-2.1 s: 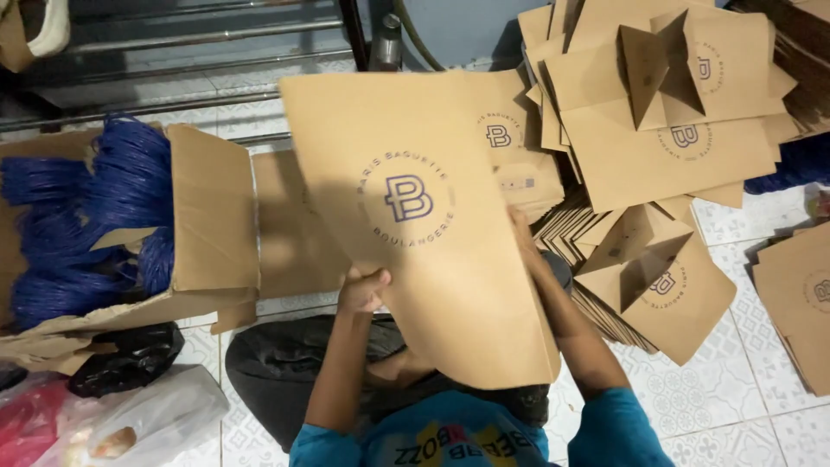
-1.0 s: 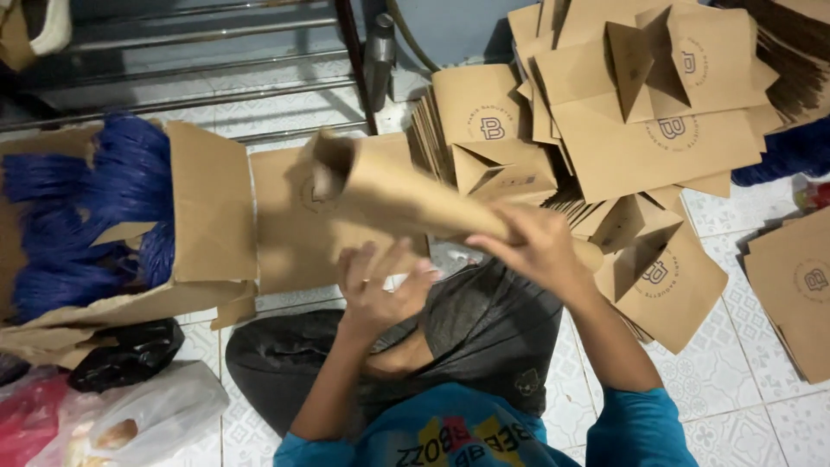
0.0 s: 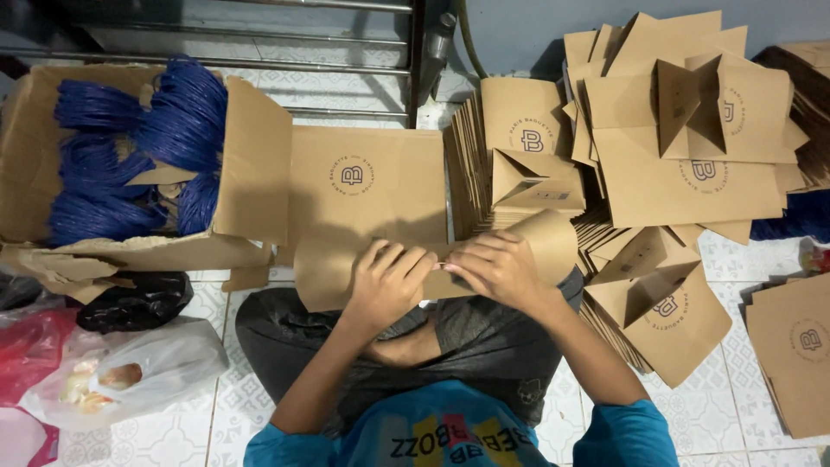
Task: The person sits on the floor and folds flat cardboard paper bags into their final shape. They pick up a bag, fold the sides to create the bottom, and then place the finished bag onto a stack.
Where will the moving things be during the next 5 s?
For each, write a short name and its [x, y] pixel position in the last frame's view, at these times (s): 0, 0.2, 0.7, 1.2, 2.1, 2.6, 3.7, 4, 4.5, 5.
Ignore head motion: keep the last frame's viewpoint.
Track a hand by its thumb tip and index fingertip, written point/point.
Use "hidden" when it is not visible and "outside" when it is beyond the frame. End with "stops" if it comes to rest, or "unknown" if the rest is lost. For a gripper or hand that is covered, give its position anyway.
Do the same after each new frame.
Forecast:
brown Paris Baguette paper bag: [437, 263] [434, 266] [422, 264] [428, 245] [395, 237] [405, 194] [427, 215] [423, 210] [416, 209] [415, 191]
left hand: [426, 262]/[433, 259] [412, 255]/[414, 254] [361, 253]/[359, 245] [253, 246]/[256, 248] [391, 233]/[394, 227] [381, 232]/[379, 229] [419, 251]/[404, 235] [377, 241]/[368, 229] [363, 222]/[360, 211] [349, 208]/[351, 188]
right hand: [448, 266]/[450, 265] [474, 259]/[481, 260] [534, 253]/[527, 251] [544, 230]/[544, 229] [463, 265]/[475, 266] [480, 192]/[479, 189] [464, 242]/[492, 213] [474, 228]/[487, 210] [465, 218]/[466, 215] [462, 195]/[468, 175]

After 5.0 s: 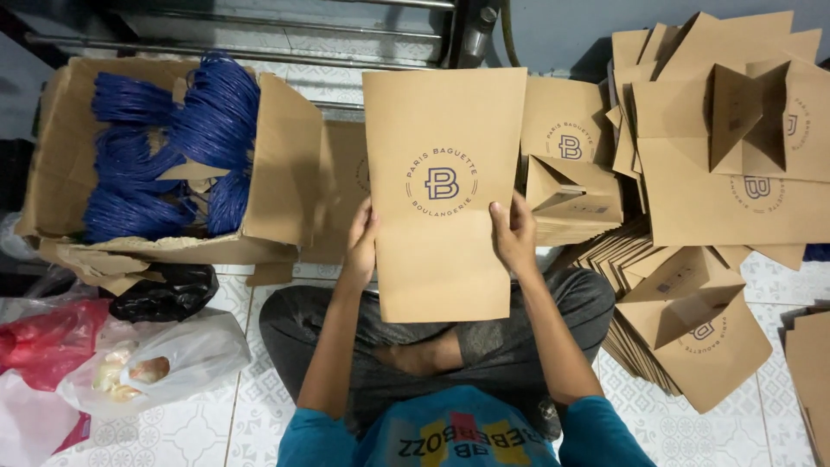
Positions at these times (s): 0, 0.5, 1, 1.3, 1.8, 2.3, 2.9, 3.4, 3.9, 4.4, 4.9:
brown Paris Baguette paper bag: [444, 196] [441, 195] [424, 180] [423, 182] [403, 202] [398, 198] [391, 203] [394, 207] [438, 215] [476, 192] [479, 185]
left hand: [375, 211]/[378, 189] [378, 221]/[362, 197] [372, 179]/[371, 183] [378, 155]/[380, 151] [404, 197]/[388, 175] [398, 206]/[386, 183] [350, 213]/[329, 201] [408, 233]/[399, 214] [411, 206]/[406, 213] [424, 154]/[423, 110] [511, 277]/[503, 189]
right hand: [493, 203]/[500, 182] [504, 204]/[510, 200] [464, 212]/[467, 209] [451, 215]/[453, 218] [411, 241]/[419, 250] [376, 205]/[372, 190] [424, 165]/[429, 142] [387, 159]/[393, 162] [459, 183]/[463, 192] [500, 236]/[518, 208] [476, 274]/[494, 201]

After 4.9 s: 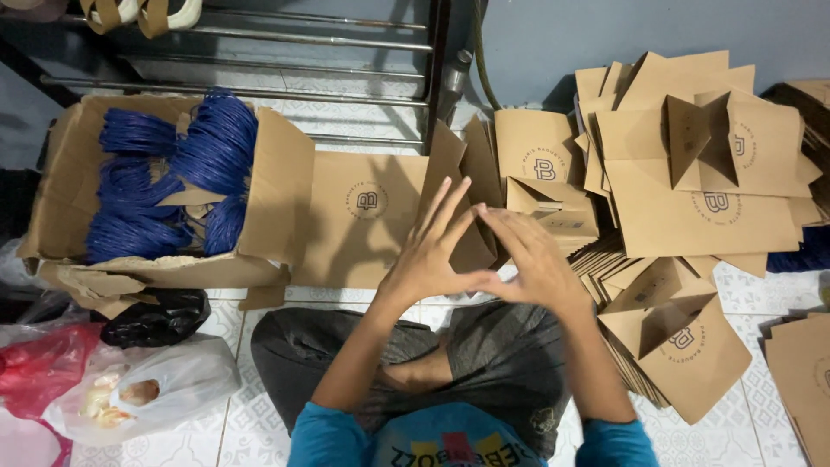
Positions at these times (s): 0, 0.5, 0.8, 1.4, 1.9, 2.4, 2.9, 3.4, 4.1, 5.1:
brown Paris Baguette paper bag: [463, 201] [486, 214] [488, 208] [463, 221] [468, 218] [474, 211] [472, 211] [471, 210] [446, 210] [448, 207]
left hand: [497, 286]/[485, 205] [495, 260]/[465, 238] [472, 239]/[466, 234] [452, 254]/[441, 240] [424, 251]/[426, 223] [447, 262]/[441, 237] [451, 268]/[445, 248] [451, 270]/[443, 267] [452, 264]/[447, 234] [450, 243]/[450, 239]
right hand: [464, 285]/[477, 215] [521, 266]/[530, 250] [513, 247]/[517, 233] [475, 264]/[476, 258] [499, 266]/[518, 257] [495, 251]/[502, 223] [490, 271]/[494, 258] [471, 271]/[478, 270] [512, 244]/[499, 242] [456, 250]/[454, 246]

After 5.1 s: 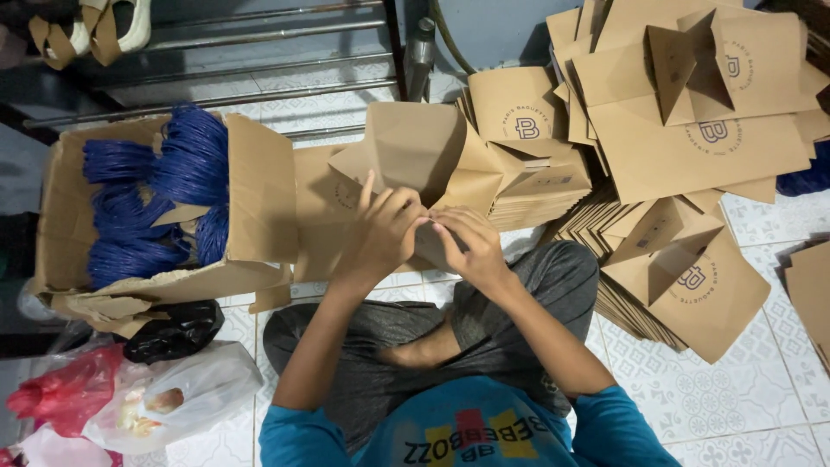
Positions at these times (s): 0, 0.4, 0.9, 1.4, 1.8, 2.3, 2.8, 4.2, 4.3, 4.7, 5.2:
brown Paris Baguette paper bag: [418, 182] [431, 181] [434, 170] [447, 197] [448, 179] [454, 177] [444, 180] [444, 184] [444, 184] [443, 177] [446, 177]
left hand: [427, 217]/[426, 213] [420, 214]/[428, 219] [472, 247]/[425, 205] [390, 194]/[388, 175] [464, 233]/[458, 214] [441, 224]/[446, 222] [374, 202]/[384, 209] [417, 203]/[408, 189] [417, 203]/[407, 187] [436, 224]/[423, 195] [430, 230]/[428, 214]
right hand: [432, 223]/[429, 220] [469, 238]/[465, 231] [447, 256]/[443, 247] [473, 230]/[471, 217] [464, 228]/[458, 213] [472, 218]/[476, 216] [483, 245]/[495, 201] [480, 231]/[496, 220] [484, 224]/[498, 219] [471, 212]/[470, 178] [471, 227]/[473, 211]

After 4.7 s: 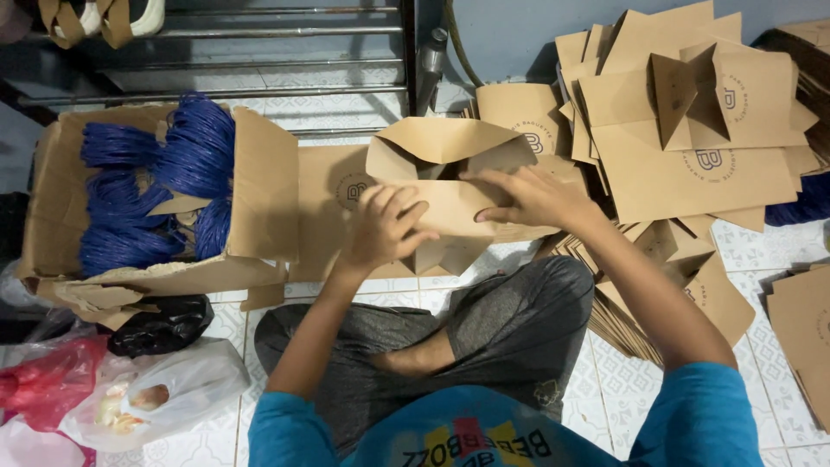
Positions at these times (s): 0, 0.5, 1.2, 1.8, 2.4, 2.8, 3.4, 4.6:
brown Paris Baguette paper bag: [450, 188] [452, 188] [456, 191] [422, 191] [423, 184] [422, 183] [427, 182] [458, 179]
left hand: [440, 234]/[428, 205] [433, 240]/[432, 224] [437, 247]/[433, 245] [424, 224]/[418, 196] [413, 232]/[408, 218] [409, 225]/[415, 220] [426, 216]/[404, 221] [446, 244]/[439, 229]
right hand: [476, 224]/[476, 190] [475, 239]/[478, 224] [444, 247]/[451, 248] [499, 203]/[489, 201] [422, 236]/[420, 224] [417, 225]/[416, 222] [465, 230]/[462, 226] [468, 242]/[464, 235]

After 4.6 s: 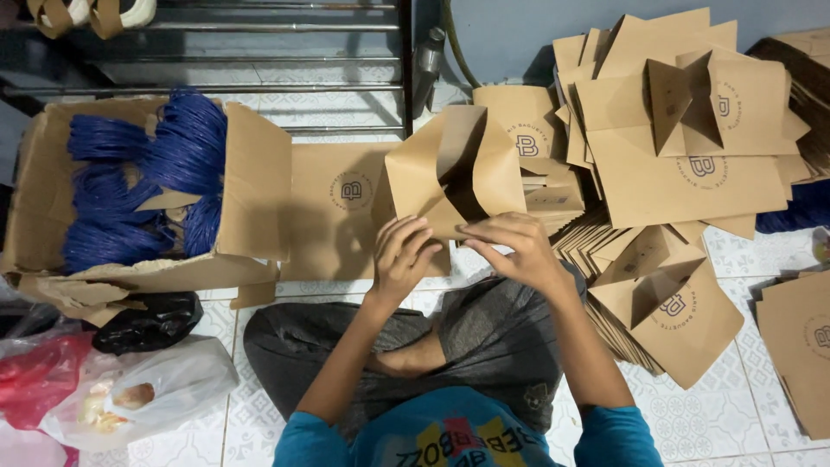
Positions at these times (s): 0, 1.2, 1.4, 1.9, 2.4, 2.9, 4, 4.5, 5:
brown Paris Baguette paper bag: [454, 179] [469, 178] [475, 178] [387, 244] [388, 253] [397, 253] [431, 201] [412, 242] [389, 243]
left hand: [441, 244]/[434, 229] [447, 263]/[386, 195] [443, 258]/[407, 210] [449, 269]/[444, 227] [443, 274]/[433, 219] [431, 267]/[436, 224] [436, 299]/[438, 244] [423, 282]/[424, 238] [438, 269]/[425, 217]
right hand: [463, 243]/[459, 236] [490, 245]/[527, 251] [495, 253]/[534, 249] [454, 248]/[462, 236] [458, 244]/[456, 238] [445, 271]/[454, 247] [519, 193]/[517, 182] [517, 187]/[490, 197] [450, 237]/[454, 229]

